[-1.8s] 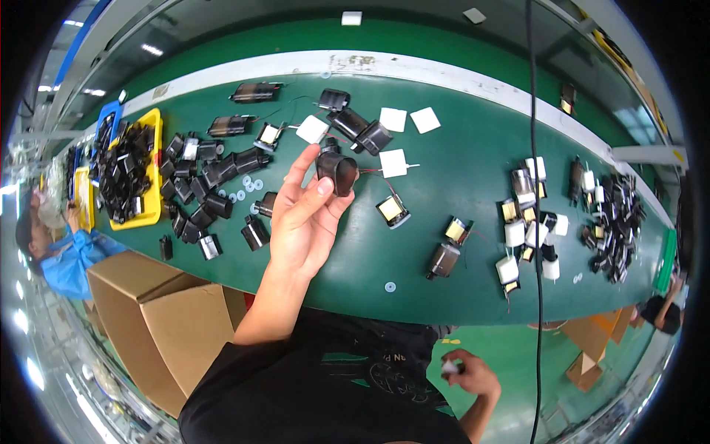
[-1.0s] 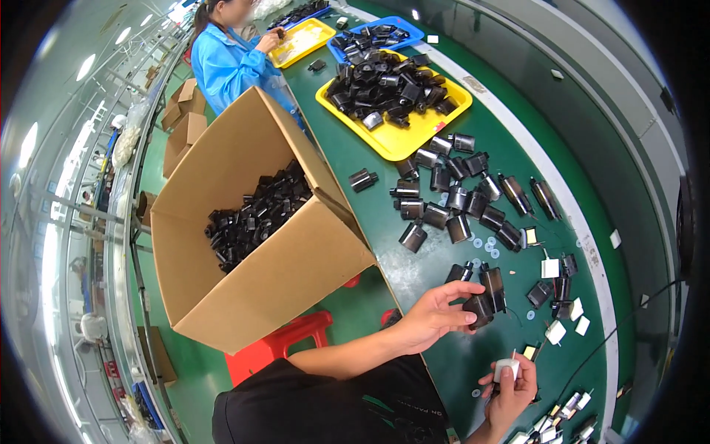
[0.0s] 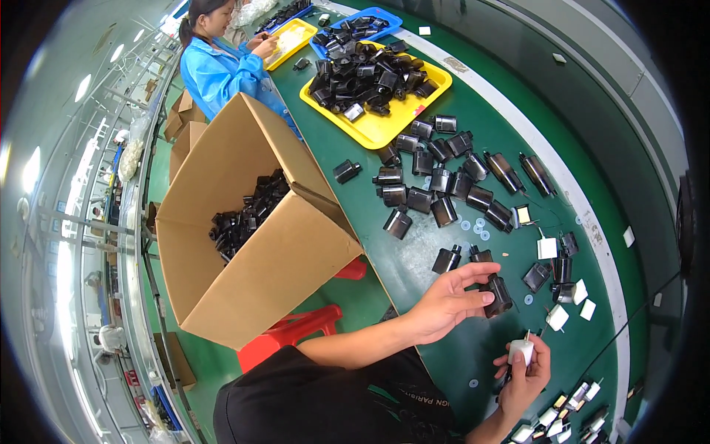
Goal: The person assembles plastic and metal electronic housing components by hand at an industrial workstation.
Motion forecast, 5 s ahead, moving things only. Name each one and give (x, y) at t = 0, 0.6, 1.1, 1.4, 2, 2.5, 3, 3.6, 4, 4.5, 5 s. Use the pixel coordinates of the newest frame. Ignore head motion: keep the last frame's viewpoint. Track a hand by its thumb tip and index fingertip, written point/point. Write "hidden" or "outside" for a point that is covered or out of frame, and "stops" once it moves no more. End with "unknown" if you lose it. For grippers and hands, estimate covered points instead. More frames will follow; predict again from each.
dark plastic housing shell: (496, 295) (505, 289) (526, 310) (525, 324) (530, 347) (533, 390) (529, 391) (527, 351) (525, 350) (601, 304) (641, 266)
white core with battery: (520, 354) (521, 342) (540, 355) (538, 357) (534, 369) hidden hidden (535, 371) (533, 368) (596, 324) hidden
left hand: (490, 298)/(498, 265) (491, 281)/(507, 266) (516, 311)/(529, 266) (513, 329)/(525, 282) (512, 363)/(535, 318) (515, 388)/(545, 380) (509, 393)/(539, 384) (517, 365)/(542, 327) (517, 365)/(537, 332) (477, 415)/(512, 403) outside
right hand: (519, 351)/(529, 335) (511, 348)/(531, 329) (527, 357)/(553, 340) (524, 358)/(549, 343) (508, 370)/(549, 349) (522, 386)/(543, 362) (513, 388)/(542, 367) (529, 366)/(527, 361) (530, 362)/(525, 357) (596, 323)/(589, 316) (645, 285)/(650, 277)

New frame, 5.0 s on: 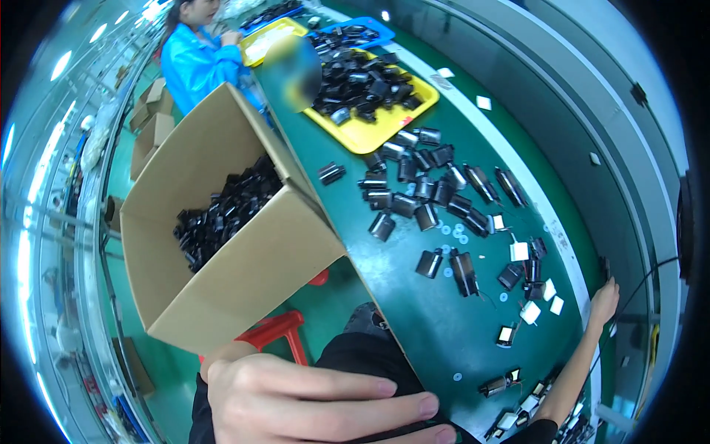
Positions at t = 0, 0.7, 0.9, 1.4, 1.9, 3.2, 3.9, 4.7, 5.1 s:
dark plastic housing shell: (605, 268) (602, 285) stops
dark plastic housing shell: hidden hidden hidden hidden hidden (492, 296) (499, 282) (465, 293) (491, 352)
assembled dark housing with battery: hidden hidden hidden hidden hidden (585, 395) (574, 344) (621, 328) (620, 329)
left hand: outside outside outside (180, 201)/(182, 198) (233, 237)/(230, 221) (484, 288)/(502, 277) (494, 269)/(511, 277) (465, 280)/(479, 281) (489, 359)/(513, 296)
right hand: (609, 284)/(613, 278) (599, 316)/(609, 303) (598, 310)/(608, 296) (595, 321)/(605, 307) (577, 373)/(589, 361) (568, 407)/(565, 408) (544, 346)/(535, 340) (606, 315)/(606, 317) (570, 414)/(576, 413)

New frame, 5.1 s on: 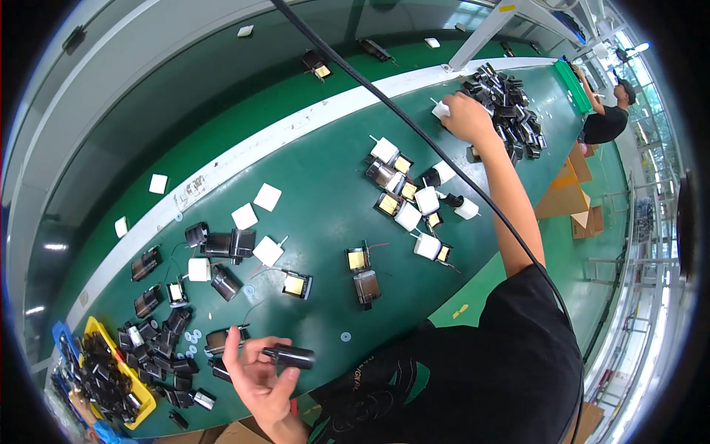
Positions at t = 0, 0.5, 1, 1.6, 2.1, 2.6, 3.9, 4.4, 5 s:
dark plastic housing shell: (291, 356) outside outside (198, 341) (207, 334) (201, 321) (294, 331) (308, 341) (309, 340)
white core with battery: (442, 111) (448, 112) (389, 166) (225, 325) (250, 306) (243, 325) hidden hidden hidden
left hand: (295, 368)/(228, 324) (307, 423)/(289, 410) outside/(148, 406) (180, 361)/(173, 330) (202, 359)/(188, 332) (184, 337)/(188, 323) (295, 350)/(259, 335) (302, 357)/(273, 344) (297, 357)/(272, 347)
right hand: (447, 116)/(449, 105) (448, 118)/(453, 104) (432, 301)/(424, 307) (231, 348)/(207, 317) (249, 317)/(233, 286) (244, 338)/(234, 315) (293, 331)/(270, 307) (298, 336)/(277, 317) (297, 335)/(272, 318)

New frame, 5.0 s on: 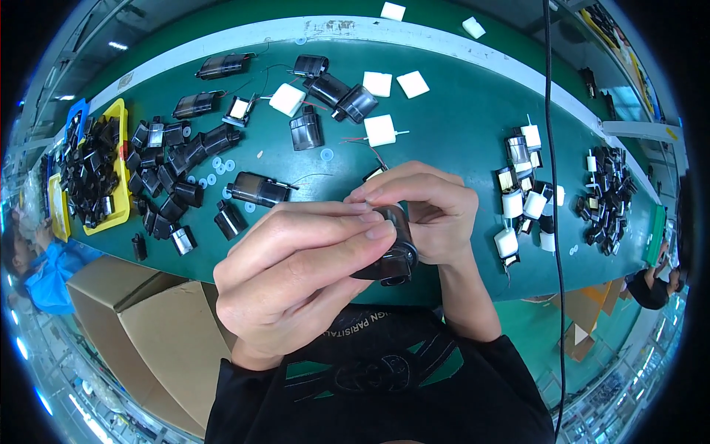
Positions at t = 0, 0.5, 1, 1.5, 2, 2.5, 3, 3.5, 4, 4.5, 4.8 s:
dark plastic housing shell: (390, 251) (386, 245) (388, 264) (353, 236) (344, 207) (341, 219) (468, 9) (484, 14) (484, 14) (484, 14) hidden
white core with battery: hidden hidden hidden hidden (394, 210) (388, 228) hidden hidden hidden hidden hidden
dark plastic housing shell: hidden hidden hidden hidden hidden hidden hidden hidden hidden (117, 376) (192, 205)
white core with battery: (531, 139) (531, 139) (531, 139) (531, 139) (531, 139) (531, 139) (531, 139) (531, 139) (538, 138) (359, 210) (253, 258)
left hand: (373, 262)/(380, 231) (377, 261)/(373, 230) (372, 281)/(379, 244) (365, 260)/(350, 188) (350, 220)/(334, 173) (349, 242)/(337, 190) (113, 350)/(114, 340) (130, 346)/(132, 350) (125, 343)/(122, 338) (107, 362)/(92, 326) (175, 222)/(184, 186)
right hand: (370, 236)/(368, 198) (368, 229)/(371, 190) (373, 247)/(377, 201) (379, 244)/(392, 177) (374, 213)/(379, 212) (365, 235)/(371, 233) (474, 30)/(469, 19) (547, 122)/(554, 132) (532, 143)/(543, 140) (381, 213)/(379, 182) (278, 268)/(277, 215)

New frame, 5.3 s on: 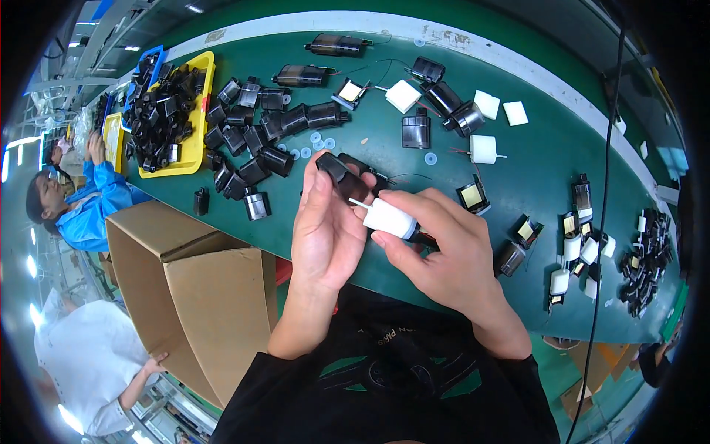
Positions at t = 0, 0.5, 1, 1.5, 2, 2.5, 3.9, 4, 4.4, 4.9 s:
dark plastic housing shell: (343, 179) (361, 173) (381, 181) (406, 205) (443, 253) (437, 256) (513, 78) (544, 54) (578, 62) (578, 62)
white core with battery: (393, 221) (402, 203) (430, 200) (452, 213) hidden hidden (523, 92) (554, 63) (593, 82) (636, 113)
left hand: (304, 177)/(323, 152) (353, 186)/(337, 157) (370, 198)/(343, 177) (403, 237)/(370, 174) (427, 262)/(429, 232) (425, 265)/(423, 235) (196, 159)/(191, 157) (173, 163)/(168, 159) (183, 108)/(171, 113) (207, 133)/(191, 109)
right hand: (385, 236)/(394, 196) (392, 223)/(405, 186) (406, 213)/(418, 188) (418, 249)/(443, 179) (432, 239)/(434, 206) (423, 245)/(431, 209) (542, 101)/(533, 94) (569, 76)/(564, 62) (579, 106)/(579, 84) (586, 213)/(595, 207)

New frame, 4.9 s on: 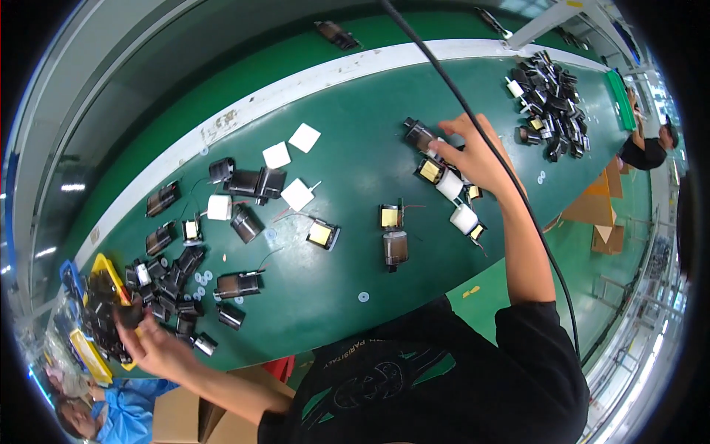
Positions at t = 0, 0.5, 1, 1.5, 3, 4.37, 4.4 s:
dark plastic housing shell: (129, 315) (257, 264) (288, 254) (264, 260) (272, 223) (248, 253) (247, 254)
dark housing with protruding white core: (423, 138) (429, 115) (366, 163) (299, 237) (425, 27) stops
white core with battery: hidden hidden (494, 198) (494, 198) (499, 178) (258, 247) (255, 245)
left hand: (138, 321)/(119, 310) (262, 285)/(241, 240) (276, 260)/(276, 230) (294, 243)/(275, 218) (279, 234)/(255, 200) (234, 275)/(221, 230) (233, 273)/(224, 227)
right hand: (440, 144)/(448, 129) (425, 109)/(422, 101) (379, 162)/(368, 132) (330, 246)/(319, 210) (495, 190)/(498, 172) (311, 269)/(275, 249) (306, 270)/(278, 246)

